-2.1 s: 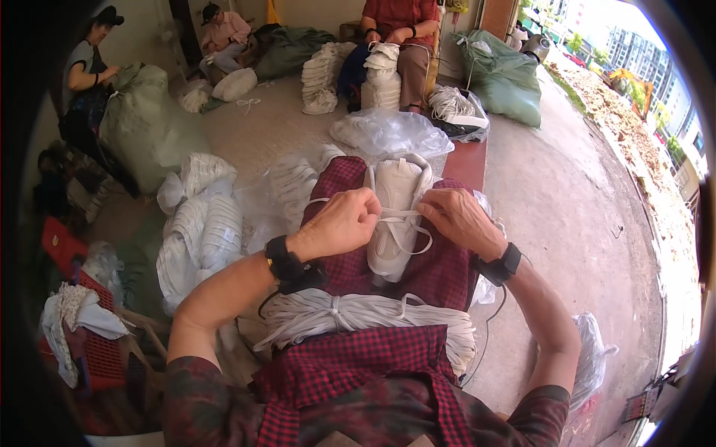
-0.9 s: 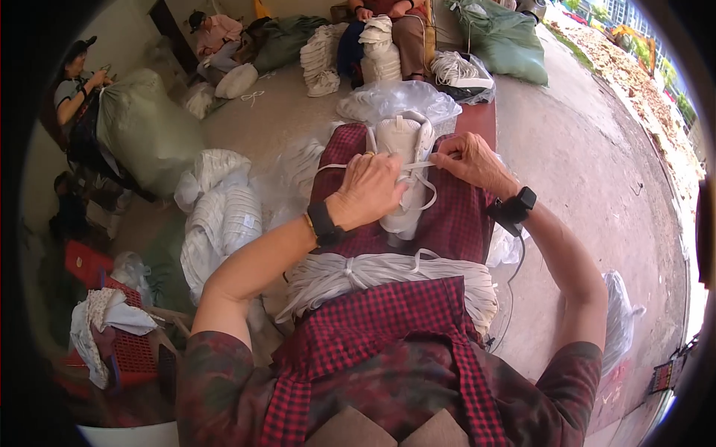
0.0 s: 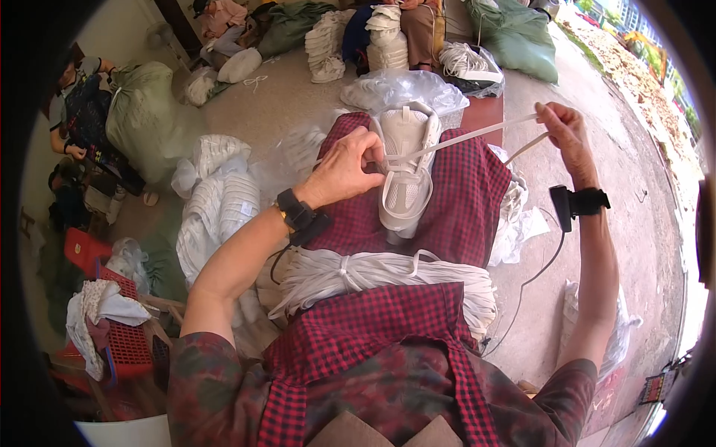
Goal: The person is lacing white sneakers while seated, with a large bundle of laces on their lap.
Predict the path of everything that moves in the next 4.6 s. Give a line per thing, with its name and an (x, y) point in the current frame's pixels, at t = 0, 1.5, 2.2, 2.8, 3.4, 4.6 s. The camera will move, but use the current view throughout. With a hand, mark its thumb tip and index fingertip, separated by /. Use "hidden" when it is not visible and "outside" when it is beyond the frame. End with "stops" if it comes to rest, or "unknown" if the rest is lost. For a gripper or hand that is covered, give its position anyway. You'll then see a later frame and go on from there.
white shoelace: (420, 154) (411, 165) (416, 165) (413, 164) (400, 160) (405, 161)
left hand: (386, 181)/(376, 162) (387, 197)/(380, 192) (385, 192)/(381, 185) (381, 167)/(368, 173) (300, 143)/(298, 134) (334, 159)/(338, 151)
right hand: (538, 105)/(541, 126) (430, 404)/(405, 403) (439, 236)/(438, 222) (462, 186)/(473, 174) (444, 168)/(442, 147) (506, 152)/(506, 149)

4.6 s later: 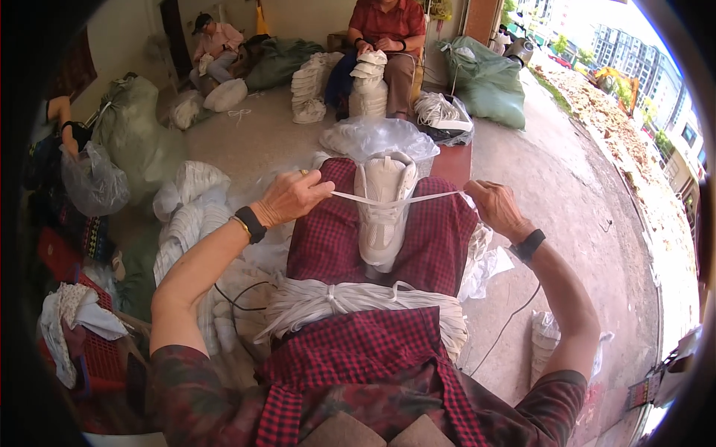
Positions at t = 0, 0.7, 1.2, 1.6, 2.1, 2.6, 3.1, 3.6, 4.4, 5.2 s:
white shoelace: (385, 203) (387, 213) (374, 208) (384, 214) (387, 212) (393, 214) (393, 218) (384, 214) (395, 210) (393, 220)
left hand: (321, 198)/(325, 190) (51, 155)/(51, 139) (45, 174)/(49, 156) (333, 185)/(338, 181) (355, 197)/(357, 196) (362, 207)/(360, 202) (365, 205)/(366, 192) (362, 205)/(368, 190) (385, 176)/(392, 174) (389, 198)/(390, 197)
right hand: (473, 195)/(474, 193) (672, 209)/(671, 202) (563, 189)/(560, 184) (416, 207)/(413, 203) (416, 211)/(415, 207) (414, 212)/(412, 210) (416, 214)/(413, 209) (381, 186)/(382, 174) (474, 179)/(474, 173) (406, 210)/(408, 185)

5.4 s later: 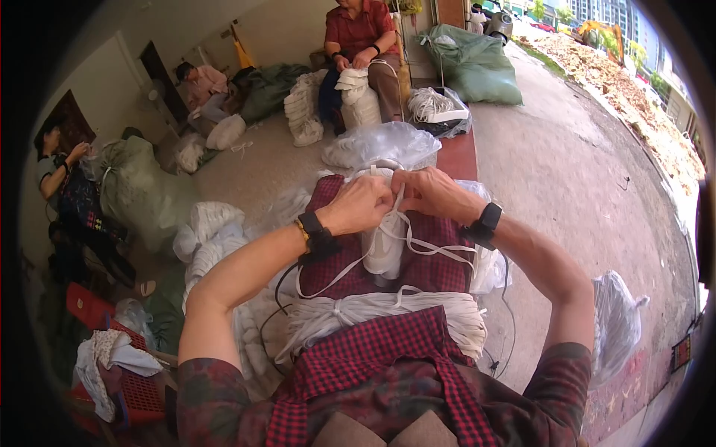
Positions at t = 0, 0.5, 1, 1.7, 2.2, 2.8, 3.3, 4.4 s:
white shoelace: (395, 221) (382, 205) (386, 208) (389, 203) (389, 207) (391, 212) (389, 212) (386, 207)
left hand: (382, 206)/(382, 203) (182, 194)/(181, 193) (257, 192)/(254, 177) (372, 229)/(362, 207) (350, 209)/(343, 211) (361, 192)/(357, 169) (366, 198)/(352, 185) (342, 212)/(337, 209)
right hand: (403, 206)/(401, 192) (471, 147)/(457, 141) (459, 176)/(455, 167) (443, 165)/(459, 173) (421, 196)/(406, 186) (408, 194)/(392, 170) (406, 223)/(392, 197) (433, 197)/(429, 190)

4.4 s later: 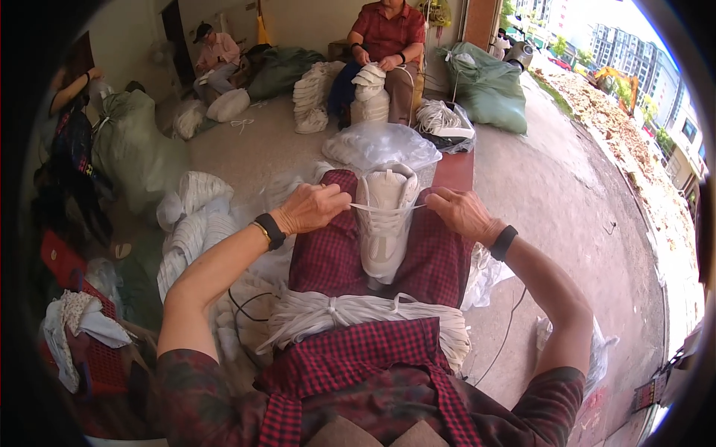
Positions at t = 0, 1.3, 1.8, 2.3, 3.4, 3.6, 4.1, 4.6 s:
white shoelace: (386, 210) (383, 216) (385, 215) (386, 214) (383, 225) (381, 233) (384, 231) (381, 227)
left hand: (344, 207)/(340, 203) (316, 184)/(322, 177) (355, 208)/(359, 203) (355, 207)/(359, 203) (358, 217)/(369, 198) (361, 207)/(369, 203) (359, 213)/(362, 206) (368, 209)/(364, 206)
right hand: (437, 209)/(435, 202) (418, 213)/(421, 214) (413, 212)/(417, 211) (417, 212)/(419, 210) (408, 214)/(402, 200) (400, 209)/(398, 204) (403, 210)/(399, 206) (390, 173)/(385, 185)

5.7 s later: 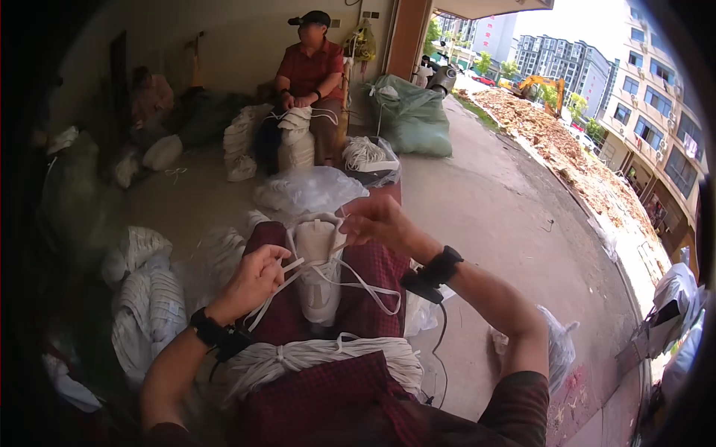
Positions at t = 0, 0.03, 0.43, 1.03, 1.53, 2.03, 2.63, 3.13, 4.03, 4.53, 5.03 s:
white shoelace: (321, 269) (320, 267) (319, 268) (310, 269) (313, 268) (310, 265) (309, 265) (311, 266) (300, 267) stops
left hand: (281, 262)/(287, 261) (281, 263)/(288, 263) (294, 258)/(302, 257) (283, 265)/(290, 262) (283, 273)/(290, 272) (281, 272)/(290, 271) (277, 270)/(287, 271) (278, 270)/(287, 270) (277, 271)/(286, 271) (280, 271)/(288, 271) (283, 268)/(292, 266)
right hand: (345, 220)/(337, 222) (353, 221)/(345, 222) (337, 243)/(330, 240) (329, 258)/(329, 261) (340, 246)/(336, 240) (333, 243)/(339, 244) (330, 240)/(325, 229) (325, 245)/(322, 242) (319, 250)/(317, 248) stops

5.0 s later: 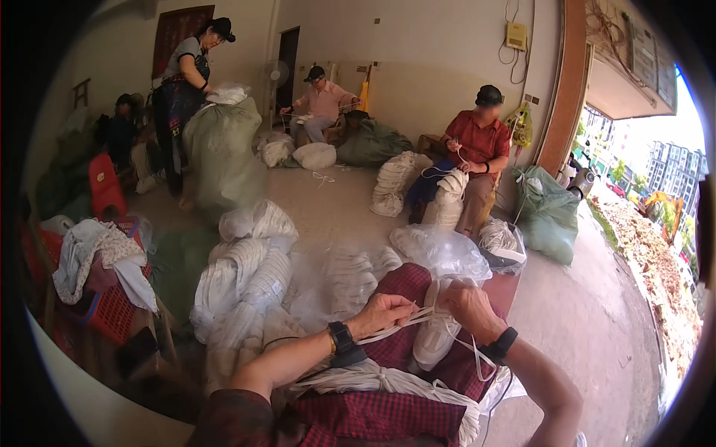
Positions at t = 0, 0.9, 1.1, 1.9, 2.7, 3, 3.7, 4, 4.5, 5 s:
white shoelace: (430, 313) (432, 308) (444, 310) (441, 326) (442, 331) (443, 325) (442, 322) (448, 306) (450, 312) (455, 315)
left hand: (413, 306)/(418, 308) (411, 310)/(417, 313) (421, 312)/(427, 312) (435, 300)/(435, 299) (442, 303)/(448, 298) (443, 303)/(451, 297) (446, 305)/(447, 298) (422, 277)/(421, 273) (421, 327)/(425, 314) (440, 316)/(441, 310)
right hand: (447, 302)/(445, 300) (359, 224)/(356, 215) (450, 249)/(448, 243) (464, 303)/(460, 281) (458, 310)/(461, 282) (460, 310)/(461, 283) (452, 308)/(454, 293) (523, 304)/(521, 299) (486, 311)/(486, 307) (472, 309)/(476, 316)

